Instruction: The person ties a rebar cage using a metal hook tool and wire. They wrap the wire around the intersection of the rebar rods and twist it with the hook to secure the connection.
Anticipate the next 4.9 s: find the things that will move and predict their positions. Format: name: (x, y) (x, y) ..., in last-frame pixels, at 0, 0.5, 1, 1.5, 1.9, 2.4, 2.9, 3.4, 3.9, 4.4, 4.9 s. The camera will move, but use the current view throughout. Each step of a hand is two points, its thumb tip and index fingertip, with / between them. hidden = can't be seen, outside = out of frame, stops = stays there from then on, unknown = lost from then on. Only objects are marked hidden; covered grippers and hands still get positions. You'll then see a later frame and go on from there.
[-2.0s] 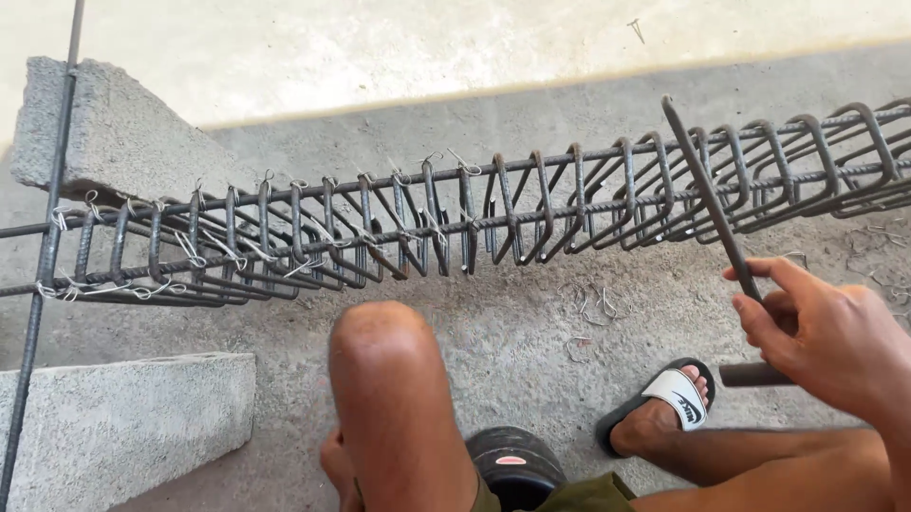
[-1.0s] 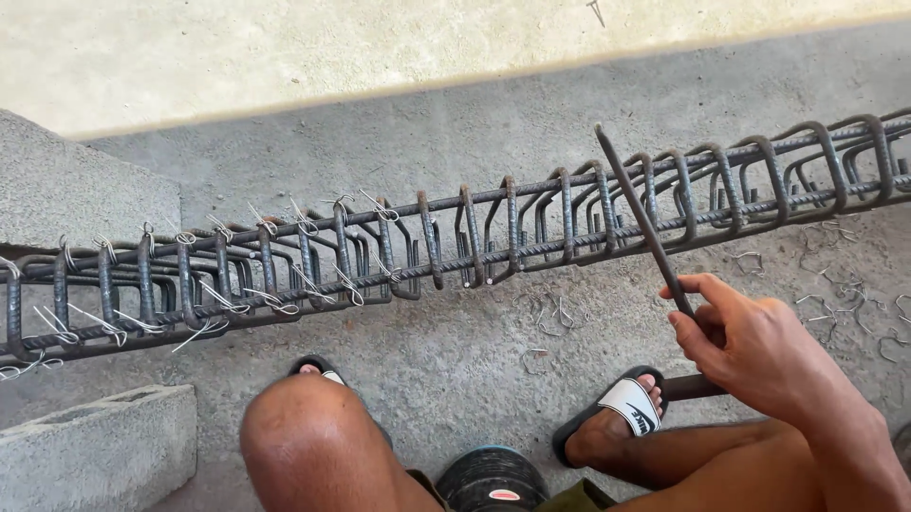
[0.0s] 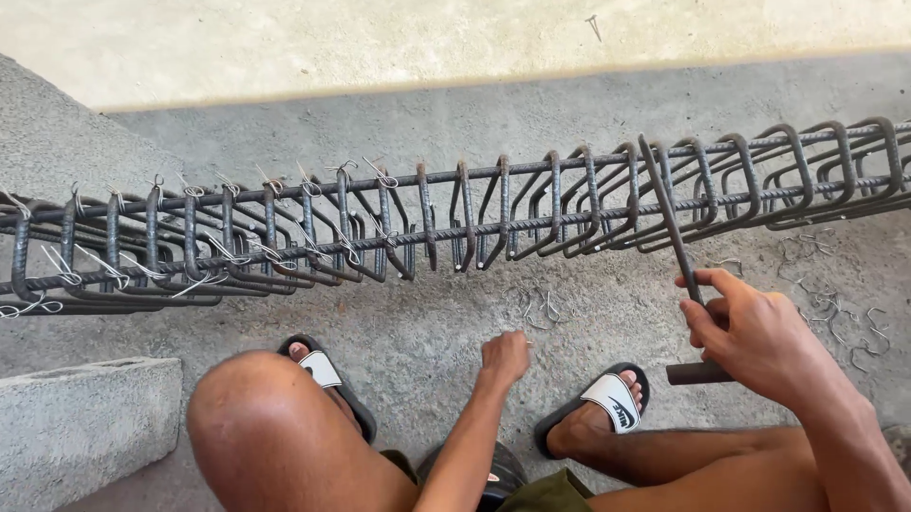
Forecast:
T-handled metal hook tool: (682, 259) (668, 259) (639, 228) (626, 163) (633, 159) (624, 160) stops
folded piece of tie wire: hidden hidden hidden (546, 353) (516, 297) (523, 173) (529, 179) (510, 194) (501, 198) (509, 205) (481, 230)
left hand: (514, 349)/(519, 357) (495, 302)/(500, 296) (517, 317)/(515, 309) (538, 339)/(529, 340) (494, 270)/(480, 271) (489, 176)/(488, 172) (503, 189)/(502, 191) (490, 178)/(471, 225) (489, 201)/(459, 229) (508, 198)/(450, 232) (518, 170)/(448, 228)
right hand: (689, 312)/(684, 291) (681, 320)/(677, 295) (649, 276)/(646, 262) (631, 200)/(638, 162) (638, 194)/(645, 153) (564, 190)/(522, 204) (569, 184)/(561, 215) (537, 187)/(525, 224) (509, 196)/(500, 230) (507, 199)/(518, 249) (497, 222)/(513, 274)

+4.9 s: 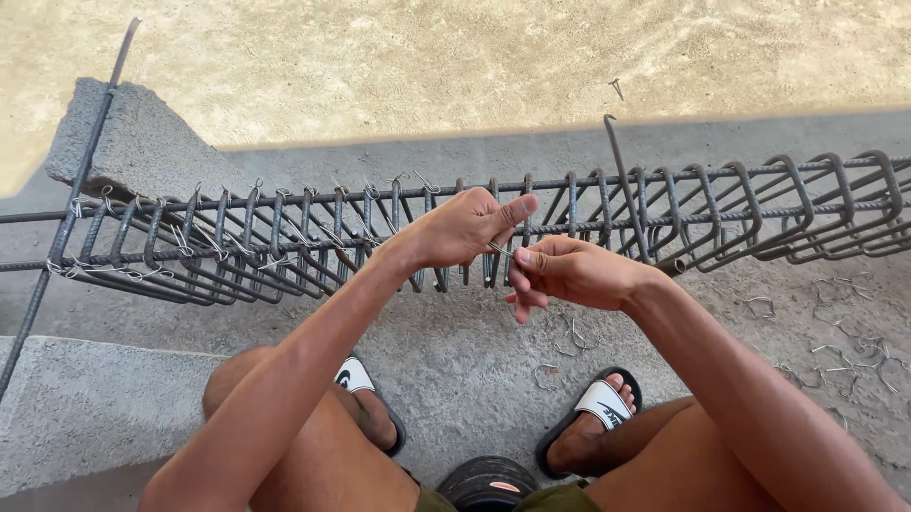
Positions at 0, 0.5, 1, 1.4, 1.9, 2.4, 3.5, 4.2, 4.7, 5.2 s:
folded piece of tie wire: (504, 252) (517, 242) (512, 237) (506, 243) (507, 251) (534, 245) (532, 253) (536, 258) (538, 252) (536, 240)
left hand: (536, 203)/(477, 250) (545, 198)/(482, 242) (525, 194)/(476, 231) (520, 199)/(474, 241) (520, 213)/(476, 240) (533, 207)/(500, 257) (534, 224)/(521, 277) (540, 234)/(504, 280) (539, 217)/(515, 269) (524, 214)/(496, 252)
right hand: (518, 246)/(531, 291) (518, 245)/(526, 290) (518, 256)/(510, 257) (512, 263)/(512, 264) (515, 271)/(520, 277) (542, 249)/(546, 256) (567, 267)/(535, 249) (548, 274)/(546, 276) (558, 264)/(553, 262) (556, 260)/(551, 250)

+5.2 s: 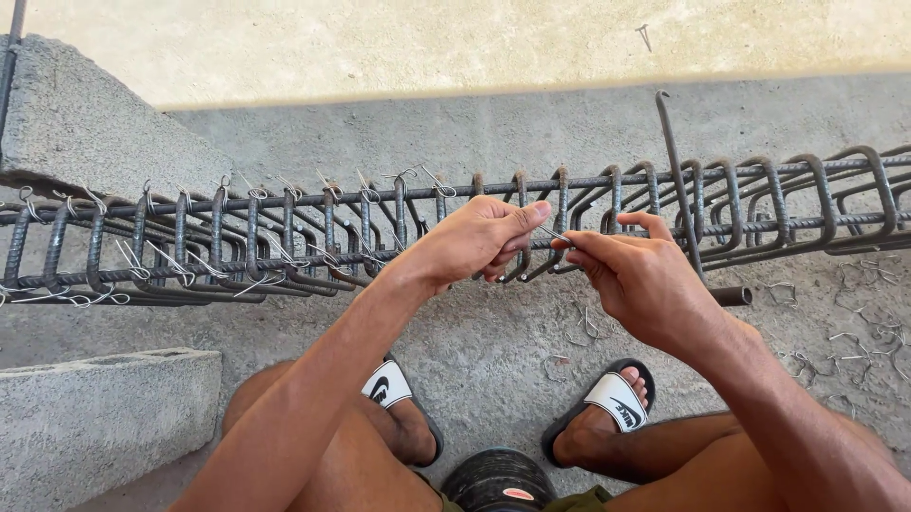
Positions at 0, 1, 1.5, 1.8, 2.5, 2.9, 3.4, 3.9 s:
folded piece of tie wire: (552, 235) (540, 258) (541, 254) (530, 276) (537, 264) (548, 247) stops
left hand: (541, 204)/(505, 250) (534, 240)/(478, 266) (532, 230)/(480, 271) (526, 251)/(469, 274) (525, 238)/(476, 268) (531, 226)/(482, 260) (540, 221)/(499, 267) (541, 215)/(513, 261)
right hand: (575, 258)/(569, 245) (570, 283)/(552, 273) (576, 280)/(562, 273) (548, 280)/(547, 331) (556, 257)/(561, 293) (574, 248)/(563, 249) (565, 246)/(572, 255) (567, 239)/(581, 271)

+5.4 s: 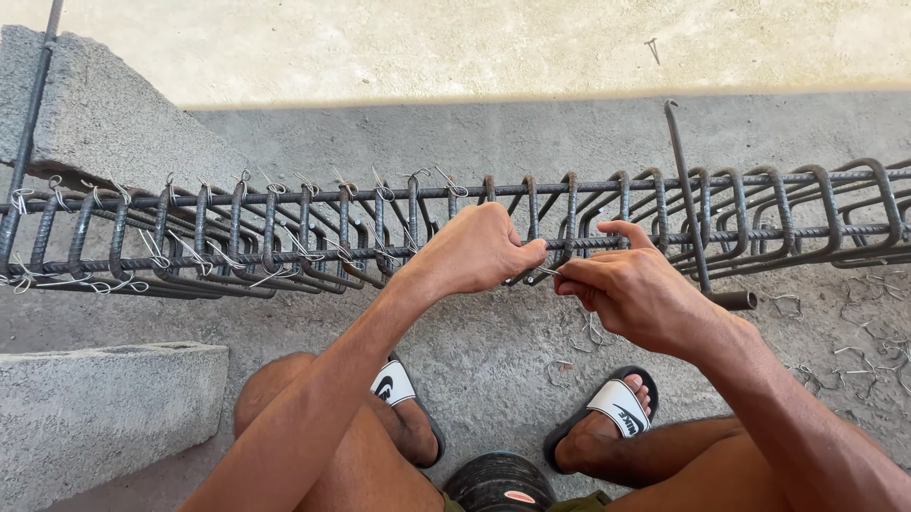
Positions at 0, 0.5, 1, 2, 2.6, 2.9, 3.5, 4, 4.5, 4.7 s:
folded piece of tie wire: (547, 270) (547, 254) (551, 242) (541, 237) (539, 222) (537, 226) (557, 220) (556, 200) (562, 195) (572, 184)
left hand: (536, 251)/(495, 276) (536, 228)/(496, 263) (540, 205)/(506, 255) (522, 209)/(486, 250) (522, 186)/(481, 245) (519, 189)/(487, 226) (551, 195)/(538, 244) (539, 175)/(535, 230) (553, 171)/(556, 222) (559, 165)/(560, 216)
right hand: (562, 290)/(581, 299) (562, 267)/(572, 276) (565, 234)/(594, 272) (566, 255)/(561, 257) (588, 242)/(571, 234) (579, 245)/(570, 236) (569, 221)/(578, 239) (565, 197)/(576, 231) (571, 197)/(573, 216) (580, 182)/(581, 208)

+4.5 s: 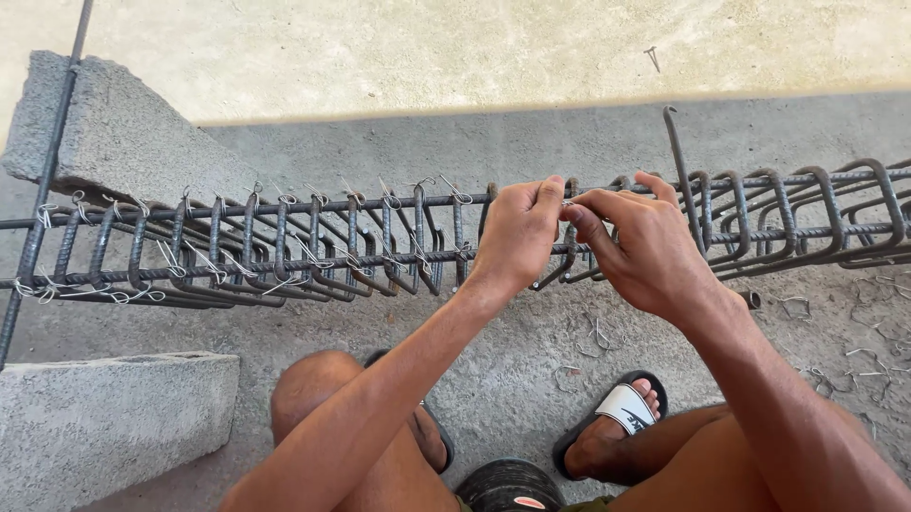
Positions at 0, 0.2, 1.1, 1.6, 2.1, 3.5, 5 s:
folded piece of tie wire: (565, 203) (575, 193) (584, 177) (570, 207) (557, 220) (557, 194) (557, 192)
left hand: (556, 180)/(559, 231) (561, 174)/(564, 225) (583, 163)/(554, 183) (579, 180)/(561, 206) (581, 191)/(561, 212) (564, 158)/(552, 213) (547, 146)/(536, 194)
right hand: (574, 206)/(577, 224) (582, 191)/(585, 216) (593, 185)/(578, 216) (576, 215)/(565, 249) (564, 233)/(564, 273) (568, 216)/(550, 252) (573, 213)/(557, 247)

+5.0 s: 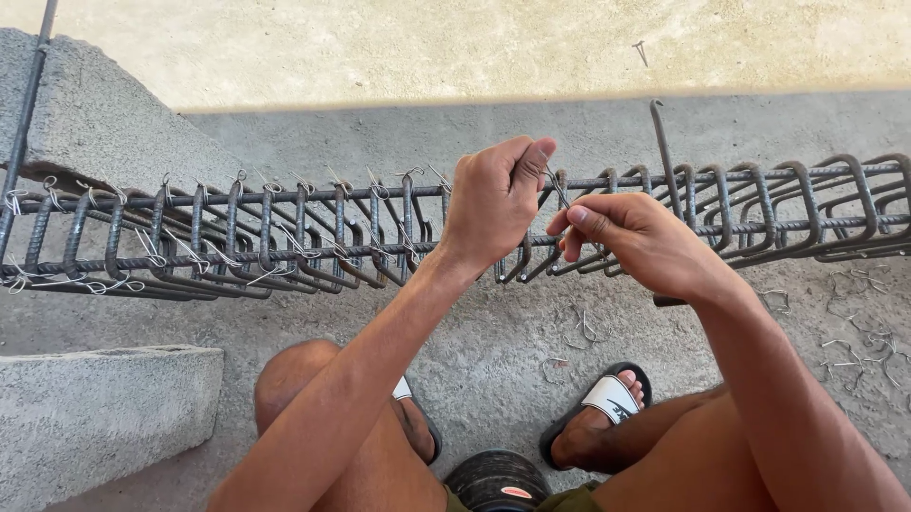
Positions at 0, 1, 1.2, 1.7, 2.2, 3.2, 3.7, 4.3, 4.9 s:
folded piece of tie wire: (557, 186) (546, 176) (545, 177) (547, 179) (538, 172) (543, 174) (552, 220) (513, 233) (503, 233)
left hand: (548, 140)/(535, 189) (515, 124)/(507, 170) (511, 123)/(504, 171) (508, 121)/(499, 170) (500, 117)/(493, 167) (504, 121)/(495, 175) (475, 134)/(470, 150) (476, 194)/(470, 202) (474, 192)/(470, 196)
right hand: (571, 209)/(555, 243) (587, 219)/(571, 233) (585, 226)/(573, 236) (595, 214)/(593, 199) (584, 226)/(582, 213) (579, 220)/(580, 209) (596, 249)/(590, 245) (532, 255)/(536, 249) (516, 244)/(515, 241)

